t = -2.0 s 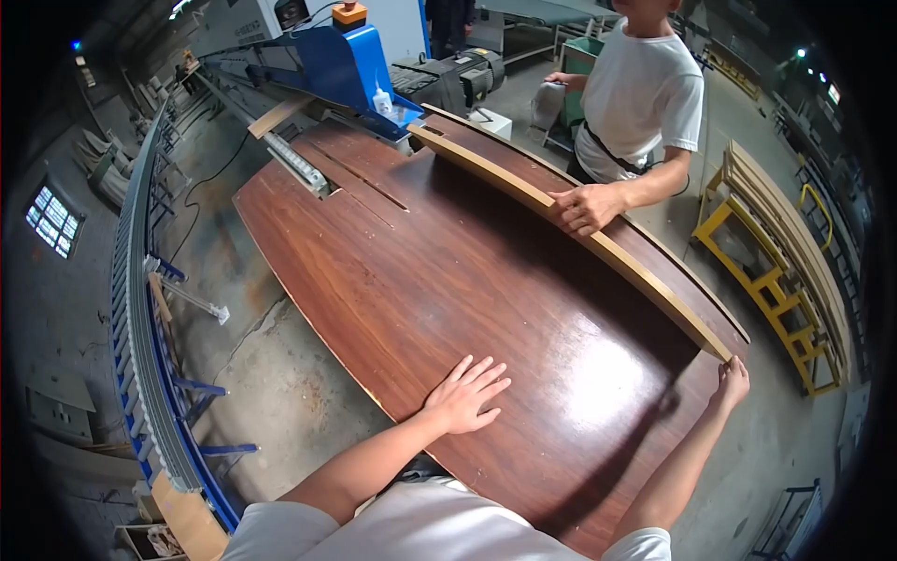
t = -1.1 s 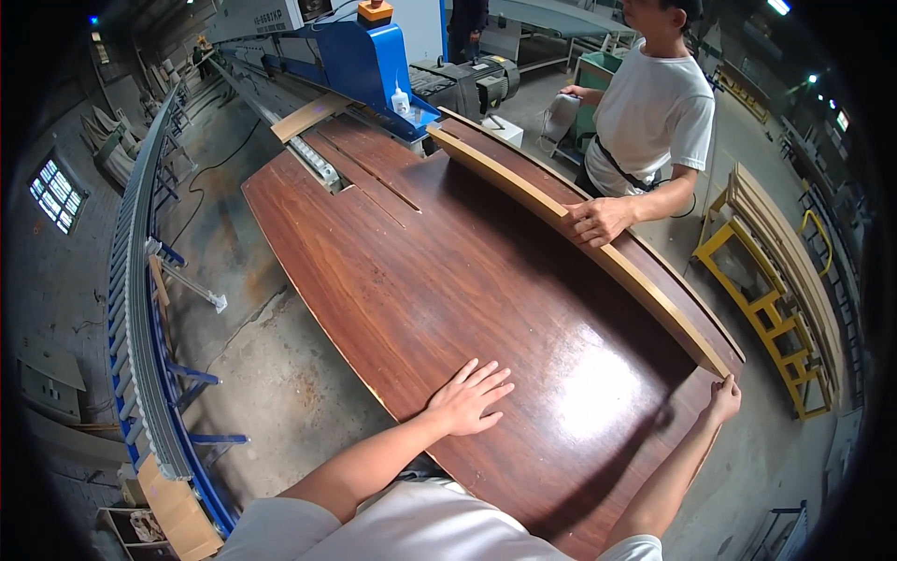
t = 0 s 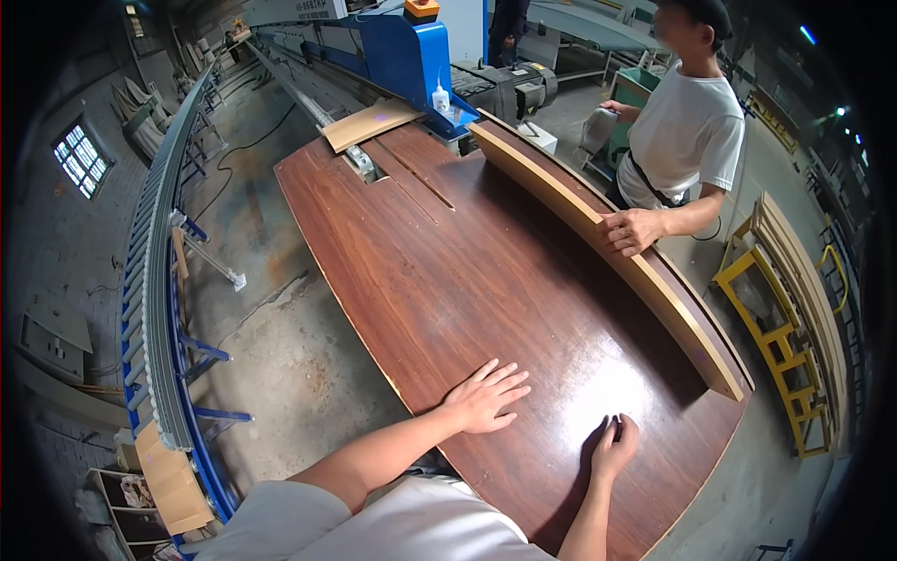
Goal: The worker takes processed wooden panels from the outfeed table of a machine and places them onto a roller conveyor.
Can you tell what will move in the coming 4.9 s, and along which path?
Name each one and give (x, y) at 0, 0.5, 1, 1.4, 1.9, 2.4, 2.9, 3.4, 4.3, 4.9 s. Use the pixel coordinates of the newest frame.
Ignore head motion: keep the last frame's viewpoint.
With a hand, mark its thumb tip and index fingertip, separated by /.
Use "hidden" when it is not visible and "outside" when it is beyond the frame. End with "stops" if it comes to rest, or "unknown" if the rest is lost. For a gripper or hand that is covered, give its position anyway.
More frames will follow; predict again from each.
short wooden panel with pink label: (370, 123) (370, 123) (370, 123) (323, 92) (316, 91) (335, 181) (395, 284) (400, 295) (420, 362) (371, 407)
right hand: (617, 424)/(624, 417) (574, 415)/(591, 402) (492, 359)/(514, 346) (493, 359)/(512, 344) (494, 360)/(512, 345) (499, 359)/(517, 344) (509, 305)/(520, 300) (454, 349)/(488, 323) (575, 410)/(589, 381) (538, 399)/(533, 383)

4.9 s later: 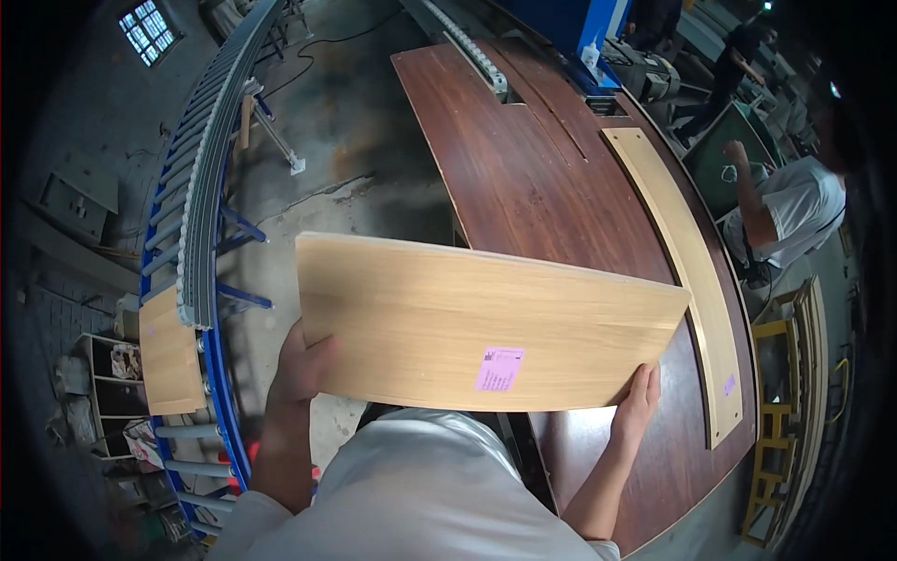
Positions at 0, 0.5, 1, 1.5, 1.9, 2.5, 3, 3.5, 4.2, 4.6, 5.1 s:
short wooden panel with pink label: (484, 327) (236, 359) (153, 397) (138, 386) (152, 356) (166, 384) (168, 377) (168, 318) (179, 301) stops
left hand: (333, 345)/(333, 303) (183, 403)/(192, 385) (131, 441)/(138, 417) (138, 407)/(139, 404) (208, 444)/(211, 444) (287, 516)/(294, 515) (296, 529)/(304, 526) (289, 526)/(289, 524) (245, 514)/(257, 507) (196, 456)/(206, 449) (231, 386)/(240, 378)
right hand: (645, 366)/(637, 349) (383, 322)/(382, 306) (200, 374)/(213, 351) (178, 392)/(180, 382) (173, 367)/(176, 364) (187, 382)/(188, 381) (189, 374)/(190, 371) (184, 323)/(186, 320) (204, 375)/(210, 374) (283, 400)/(294, 395) (430, 462)/(429, 461)

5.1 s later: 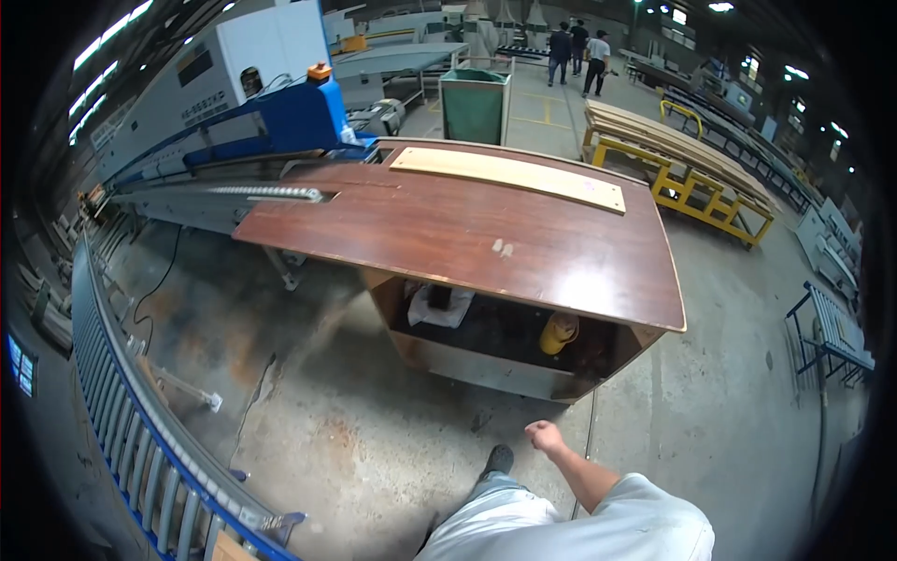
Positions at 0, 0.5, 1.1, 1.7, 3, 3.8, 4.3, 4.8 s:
long wooden panel with drilled holes: (512, 174) (512, 174) (512, 174) (504, 173) (552, 207) (534, 238) (552, 236) (508, 250)
left hand: outside (362, 422)/(362, 420) (392, 198)/(382, 189) (399, 169)/(380, 166) (291, 231)/(291, 244) (321, 238)/(318, 246) (300, 292)/(297, 301) (271, 439)/(269, 439)
right hand: (521, 428)/(520, 430) (549, 284)/(547, 285) (604, 227)/(623, 227) (606, 215)/(619, 212) (651, 209)/(646, 221) (634, 235)/(643, 246) (641, 213)/(645, 221) (615, 167)/(613, 170)

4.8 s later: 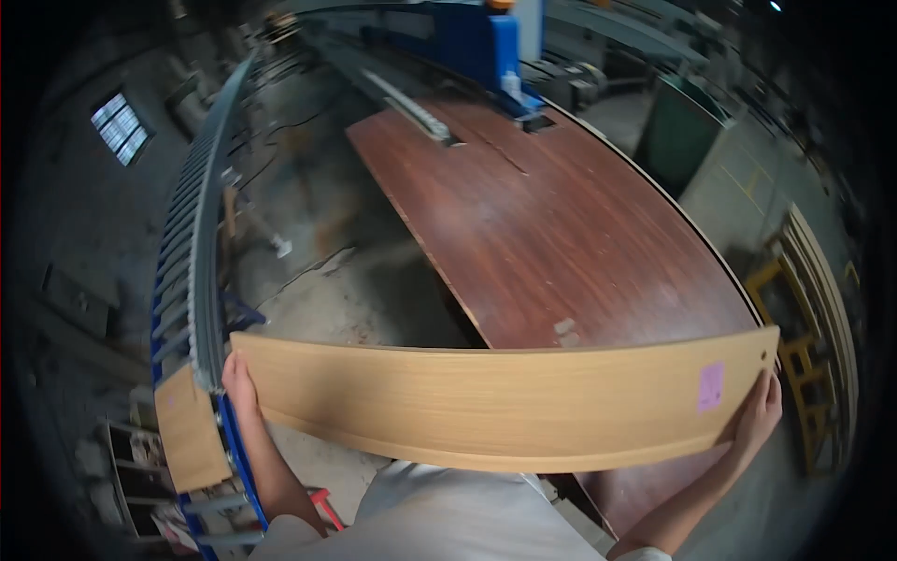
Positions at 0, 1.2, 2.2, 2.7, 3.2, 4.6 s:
long wooden panel with drilled holes: (512, 404) (236, 503) (214, 450) (200, 442) (195, 427) (196, 421)
left hand: (238, 352)/(243, 348) (175, 560)/outside (168, 461)/(167, 468) (177, 459)/(173, 465) (197, 444)/(185, 445) (252, 473)/(253, 464)
right hand: (766, 371)/(762, 366) (307, 382)/(323, 386) (285, 397)/(293, 404) (260, 405)/(266, 408) (243, 398)/(247, 398) (386, 516)/(395, 516)

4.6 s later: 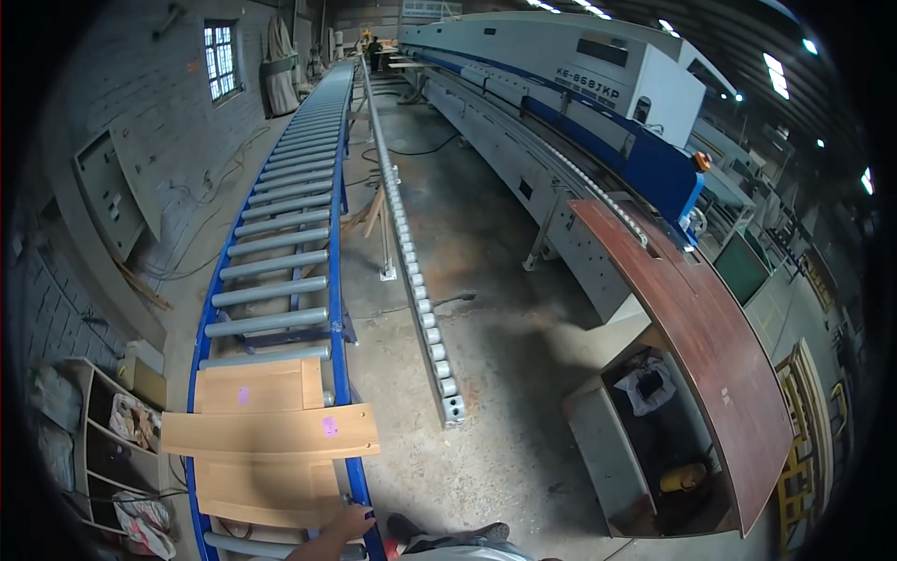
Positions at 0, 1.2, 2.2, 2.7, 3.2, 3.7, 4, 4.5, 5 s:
left hand: (374, 521)/(368, 509) (570, 387)/(558, 377) (633, 292)/(614, 291) stops
right hand: (543, 559)/(542, 560) (726, 481)/(728, 481) (727, 456)/(734, 458) (727, 461)/(730, 460) (749, 395)/(745, 390) (779, 365)/(768, 370) (778, 358)/(764, 365) (761, 339)/(753, 344) (741, 331)/(726, 341)

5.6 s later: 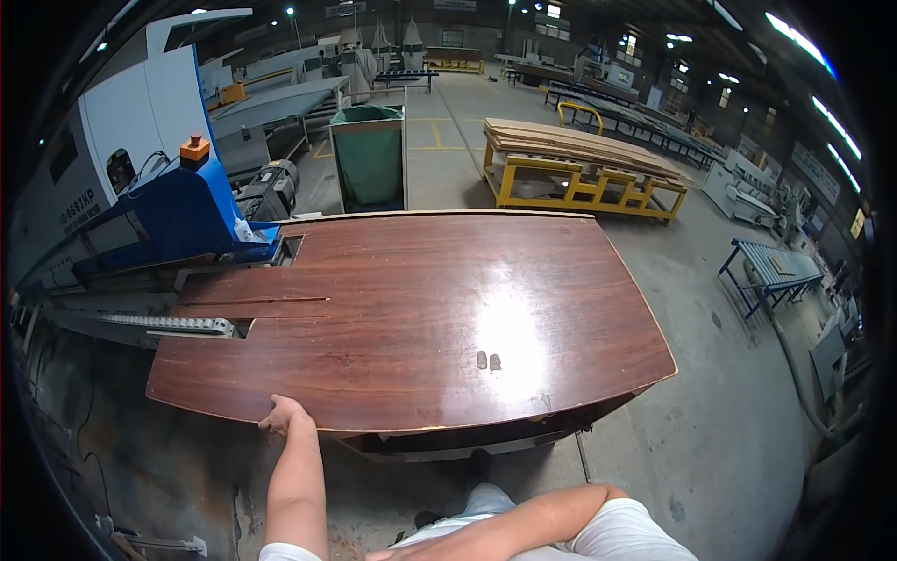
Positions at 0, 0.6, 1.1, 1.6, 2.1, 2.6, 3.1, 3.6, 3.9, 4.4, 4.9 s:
right hand: outside outside outside outside outside (468, 468)/(455, 439) (563, 375)/(565, 368) (565, 362)/(569, 366) (565, 362)/(567, 363) (562, 362)/(567, 367) (576, 360)/(579, 360)

